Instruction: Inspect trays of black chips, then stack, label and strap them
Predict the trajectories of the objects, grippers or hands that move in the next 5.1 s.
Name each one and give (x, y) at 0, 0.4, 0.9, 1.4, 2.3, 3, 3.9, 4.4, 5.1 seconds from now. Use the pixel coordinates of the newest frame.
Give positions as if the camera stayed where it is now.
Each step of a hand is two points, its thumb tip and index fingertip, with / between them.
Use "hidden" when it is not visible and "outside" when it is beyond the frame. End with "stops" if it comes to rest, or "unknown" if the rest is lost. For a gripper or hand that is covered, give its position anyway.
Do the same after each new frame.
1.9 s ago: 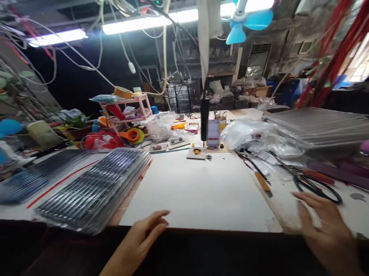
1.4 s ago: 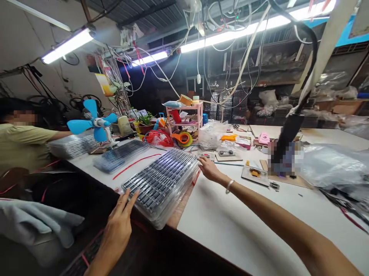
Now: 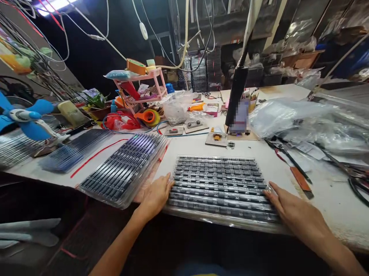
tray of black chips: (219, 188) (220, 182) (223, 218) (216, 187) (214, 182) (216, 181) (214, 182) stops
clear ribbed plastic tray cover: hidden hidden hidden hidden (214, 182) (221, 168) (323, 174) (351, 189) (349, 185)
left hand: (173, 184)/(173, 177) (175, 179)/(176, 167) (156, 213)/(170, 196) (161, 180)/(165, 175) (171, 177)/(172, 169) (146, 182)/(153, 174) (197, 219)/(208, 212) (193, 199)/(194, 204) (210, 203)/(213, 206)
right hand: (268, 195)/(268, 185) (265, 191)/(259, 176) (306, 242)/(280, 215) (298, 193)/(282, 181) (261, 181)/(263, 173) (281, 175)/(281, 160) outside/(368, 216) outside outside

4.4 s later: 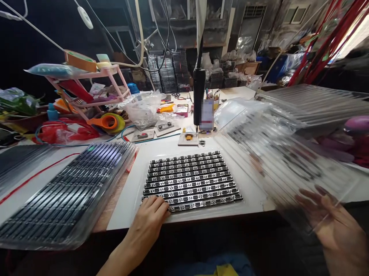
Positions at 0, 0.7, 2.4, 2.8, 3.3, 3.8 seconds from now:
clear ribbed plastic tray cover: (285, 165) (284, 162) (212, 173) (193, 179) (185, 184) (186, 183)
left hand: (167, 207)/(169, 212) (185, 206)/(189, 208) (131, 181)/(151, 176) (138, 192)/(141, 184) (149, 193)/(150, 176) (148, 194)/(147, 177)
right hand: (319, 192)/(315, 190) (321, 195)/(319, 189) (263, 166)/(260, 152) (228, 162)/(228, 154) (227, 168)/(218, 159) (227, 169)/(218, 161)

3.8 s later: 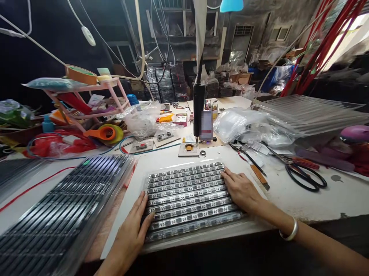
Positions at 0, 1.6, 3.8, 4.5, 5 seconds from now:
clear ribbed plastic tray cover: hidden (186, 204) (192, 197) stops
smartphone: (206, 125) (206, 125) (205, 121) (206, 117) (205, 123)
blue charging cable: (138, 153) (138, 153) (138, 153) (138, 146) (135, 145)
left hand: (148, 214)/(147, 193) (143, 191)/(140, 204) unknown
right hand: (231, 182)/(221, 173) (224, 174)/(229, 182) (211, 107)/(209, 113) (217, 105)/(214, 111) (212, 110)/(212, 116)

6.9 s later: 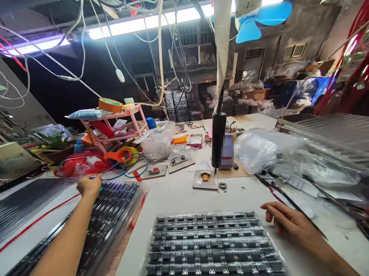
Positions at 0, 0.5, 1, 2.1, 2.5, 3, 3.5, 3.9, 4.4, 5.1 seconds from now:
tray of black chips: (210, 245) (210, 245) (210, 245) (217, 263) (220, 269) outside outside outside outside outside
clear ribbed plastic tray cover: (210, 245) (210, 245) (210, 245) (215, 259) (217, 257) (172, 258) (117, 260) (62, 262) stops

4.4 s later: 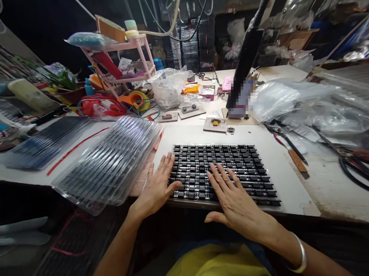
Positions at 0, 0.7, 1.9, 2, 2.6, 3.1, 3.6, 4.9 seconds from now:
left hand: (182, 181)/(175, 156) (183, 182)/(175, 158) (207, 189)/(205, 160) (205, 178)/(202, 153) (210, 166)/(208, 146) (185, 154)/(177, 140) (207, 201)/(206, 174) (213, 206)/(202, 174)
right hand: (203, 219)/(207, 174) (236, 181)/(242, 152) (216, 205)/(213, 170) (221, 193)/(218, 162) (225, 177)/(219, 151) (256, 136)/(251, 131) (256, 138)/(250, 134) (259, 138)/(252, 133)

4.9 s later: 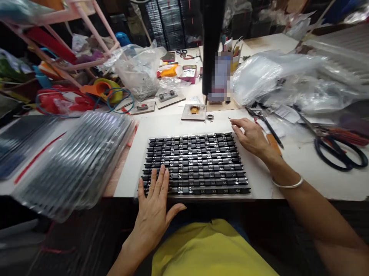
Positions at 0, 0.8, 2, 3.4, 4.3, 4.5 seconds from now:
flat orange-handled tool: (274, 144) (274, 144) hidden (271, 147) (252, 165) (252, 165)
left hand: (183, 203)/(169, 173) (182, 219)/(179, 199) (150, 208)/(142, 189) (157, 200)/(143, 178) (153, 197)/(139, 174) (154, 198)/(138, 175)
right hand: (233, 126)/(227, 122) (236, 127)/(232, 123) (235, 129)/(232, 124) (271, 152)/(274, 145) (255, 169)/(249, 167) (255, 169)/(250, 169)

